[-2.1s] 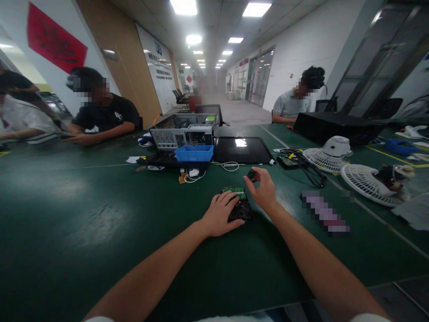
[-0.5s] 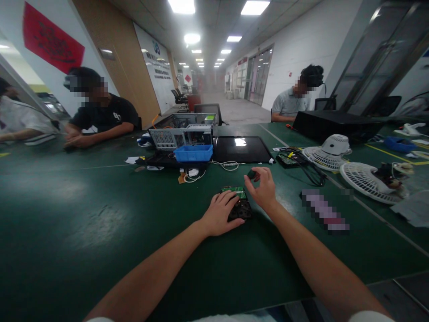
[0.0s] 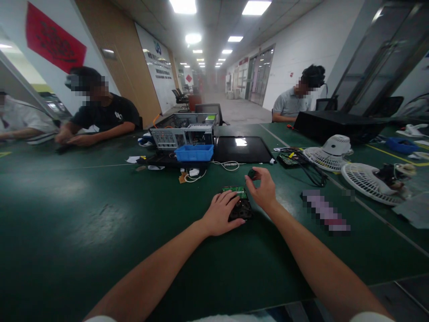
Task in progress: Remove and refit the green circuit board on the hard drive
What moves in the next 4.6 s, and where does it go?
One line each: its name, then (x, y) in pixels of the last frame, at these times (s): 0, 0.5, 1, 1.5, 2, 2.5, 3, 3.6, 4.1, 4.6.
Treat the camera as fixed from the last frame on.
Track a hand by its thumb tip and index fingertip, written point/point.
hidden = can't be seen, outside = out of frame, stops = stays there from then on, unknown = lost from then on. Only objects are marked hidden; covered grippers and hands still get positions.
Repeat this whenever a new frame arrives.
dark green-handled screwdriver: (251, 175) (252, 174) (252, 175) (251, 176) (251, 175) (252, 174) (252, 174) (261, 172) (258, 179) hidden
right hand: (249, 177)/(254, 168) (249, 177)/(254, 167) (249, 178)/(253, 168) (249, 178)/(254, 168) (250, 177)/(254, 168) (249, 177)/(255, 168) (249, 178)/(255, 167) (257, 175)/(262, 161) (254, 181)/(252, 176) (241, 190)/(242, 186)

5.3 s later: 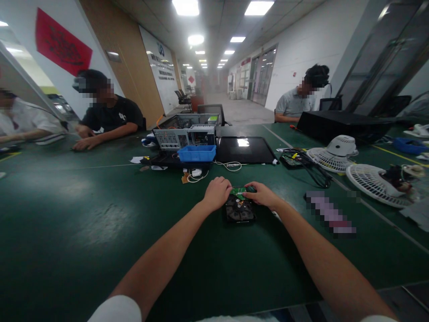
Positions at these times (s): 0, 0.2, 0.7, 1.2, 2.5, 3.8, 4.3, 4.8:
black hard drive: (239, 206) (237, 207) (238, 208) (236, 208) (231, 202) (231, 198) stops
left hand: (231, 187)/(230, 188) (237, 187)/(236, 188) (238, 188)/(237, 190) (241, 206)/(227, 189) (235, 219)/(234, 193) (231, 210)/(236, 195) stops
right hand: (242, 193)/(244, 187) (240, 194)/(242, 188) (240, 194)/(242, 188) (239, 195)/(242, 189) (262, 170)/(264, 166) (252, 176)/(255, 168) stops

